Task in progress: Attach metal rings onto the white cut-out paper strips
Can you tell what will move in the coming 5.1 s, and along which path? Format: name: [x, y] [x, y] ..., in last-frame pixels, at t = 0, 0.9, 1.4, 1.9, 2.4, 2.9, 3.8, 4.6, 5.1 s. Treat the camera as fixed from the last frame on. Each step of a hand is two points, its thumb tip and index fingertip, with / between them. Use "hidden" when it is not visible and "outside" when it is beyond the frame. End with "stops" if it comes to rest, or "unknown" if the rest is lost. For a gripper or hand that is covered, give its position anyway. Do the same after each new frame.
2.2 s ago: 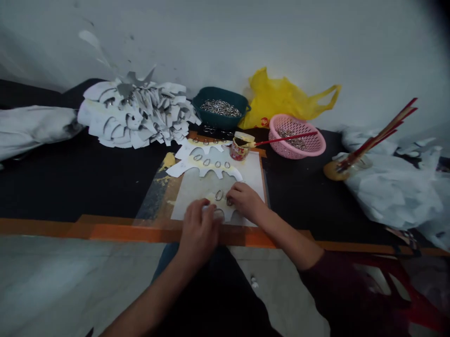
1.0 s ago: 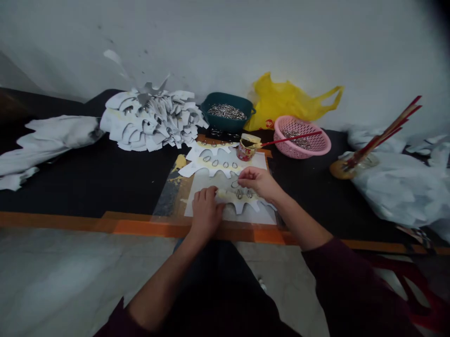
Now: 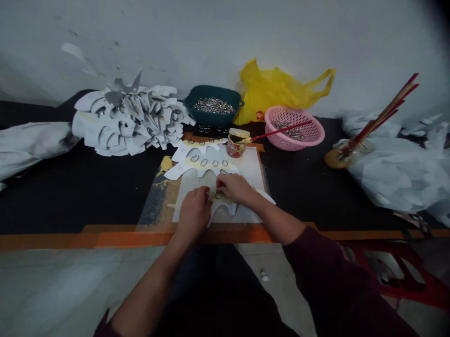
white cut-out strip with metal rings: [229, 203] [225, 220] [223, 220] [214, 218] [215, 223] [215, 222] [222, 222] [221, 222] [218, 220]
left hand: [208, 201]/[210, 191] [220, 217]/[215, 207] [217, 216]/[214, 207] [214, 216]/[201, 203] [215, 219]/[212, 212] [213, 219]/[206, 220] [219, 218]/[214, 216] [220, 221]/[214, 221] [218, 220]/[213, 222]
right hand: [219, 190]/[218, 189] [218, 205]/[217, 204] [217, 208]/[214, 208] [217, 211]/[210, 212] [219, 213]/[215, 217] [224, 224]/[217, 220] [225, 219]/[217, 204] [229, 223]/[227, 208] [221, 229]/[217, 207]

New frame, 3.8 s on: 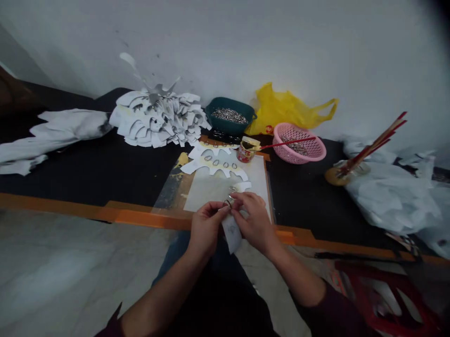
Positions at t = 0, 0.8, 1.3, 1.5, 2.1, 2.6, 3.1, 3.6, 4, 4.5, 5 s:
left hand: [230, 207]/[224, 206] [230, 210]/[223, 211] [228, 210]/[222, 212] [227, 211]/[221, 212] [228, 213]/[222, 215] [229, 214]/[222, 216] [226, 211]/[219, 212] [224, 214]/[218, 216] [223, 216]/[219, 218] stops
right hand: [233, 210]/[229, 196] [236, 214]/[237, 201] [229, 218]/[229, 198] [231, 215]/[228, 201] [231, 216]/[230, 202] [232, 216]/[234, 203] [231, 215]/[229, 212] [229, 216]/[226, 218] stops

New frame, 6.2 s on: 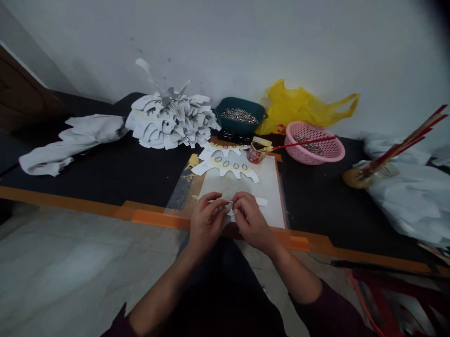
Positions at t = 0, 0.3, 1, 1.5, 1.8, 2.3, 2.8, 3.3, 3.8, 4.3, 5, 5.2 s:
left hand: [225, 210]/[229, 204] [225, 210]/[229, 207] [230, 206]/[228, 208] [228, 206]/[229, 207] [227, 207]/[227, 208] [234, 206]/[219, 205] [224, 205]/[217, 203] [214, 203]/[217, 202] [215, 202]/[210, 193] [213, 209]/[220, 201] [219, 206]/[221, 207] [218, 207]/[221, 207]
right hand: [237, 210]/[235, 214] [237, 209]/[235, 213] [242, 210]/[243, 214] [241, 212]/[241, 216] [242, 211]/[241, 214] [248, 211]/[247, 214] [236, 204]/[233, 207] [229, 204]/[221, 205] [227, 208]/[221, 206] [224, 208]/[220, 206] [228, 204]/[224, 209] [228, 204]/[225, 209]

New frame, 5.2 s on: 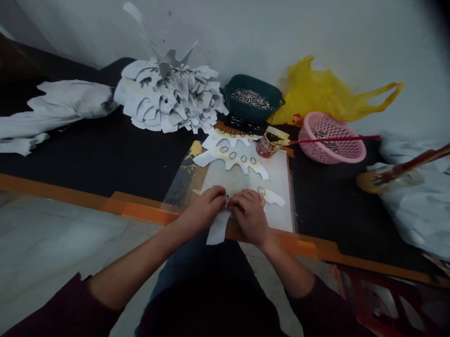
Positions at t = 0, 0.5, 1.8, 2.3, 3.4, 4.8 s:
white cut-out strip with metal rings: [229, 204] [229, 205] [229, 206] [229, 206] [229, 206] [241, 218]
left hand: [223, 206]/[226, 206] [221, 210]/[228, 208] [226, 207]/[225, 210] [226, 207]/[226, 210] [214, 208]/[215, 203] [237, 217]/[231, 205]
right hand: [235, 202]/[230, 209] [236, 200]/[231, 207] [238, 209]/[231, 208] [238, 215]/[231, 214] [233, 219]/[229, 216] [238, 208]/[235, 206]

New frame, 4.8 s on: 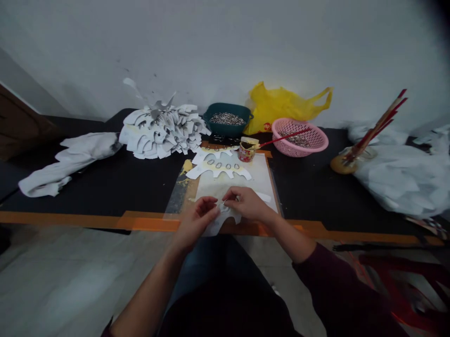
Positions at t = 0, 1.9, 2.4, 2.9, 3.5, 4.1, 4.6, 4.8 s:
white cut-out strip with metal rings: [227, 211] [211, 206] [210, 206] [211, 208] [218, 220] [225, 220] [227, 220] [228, 218]
left hand: [221, 208]/[218, 201] [220, 210]/[219, 208] [217, 210]/[212, 206] [219, 212]/[211, 197] [156, 235]/[212, 204] [231, 208]/[225, 209] [235, 212]/[227, 211] [232, 215]/[225, 212]
right hand: [225, 204]/[222, 203] [220, 205]/[215, 205] [225, 205]/[219, 205] [223, 209]/[216, 210] [238, 207]/[235, 212] [238, 215]/[232, 214] [238, 217]/[232, 218] [241, 214]/[236, 213]

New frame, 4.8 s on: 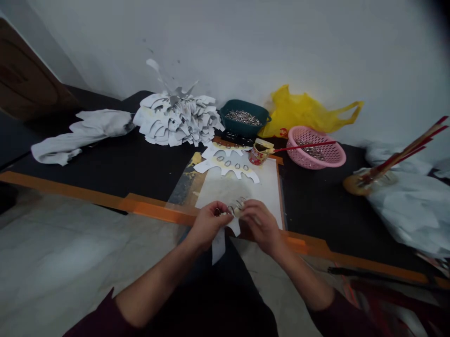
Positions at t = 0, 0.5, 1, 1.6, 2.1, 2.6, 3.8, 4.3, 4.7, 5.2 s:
white cut-out strip with metal rings: [231, 219] [228, 215] [230, 219] [229, 218] [230, 217] [223, 226] [234, 220] [233, 223] [234, 225] [233, 228]
left hand: [236, 217]/[229, 213] [233, 214]/[225, 211] [232, 216]/[224, 214] [231, 218]/[224, 217] [230, 218]/[223, 220] [227, 219]/[224, 212] [235, 221]/[229, 215] [233, 221]/[232, 222] [235, 225]/[232, 225] [229, 223]/[230, 225]
right hand: [245, 217]/[240, 216] [238, 214]/[236, 216] [236, 216]/[234, 219] [235, 220]/[232, 222] [237, 217]/[234, 219] [237, 218]/[234, 219] [238, 221]/[238, 224] [238, 224]/[240, 227] [239, 224]/[241, 229] [242, 228]/[243, 234]

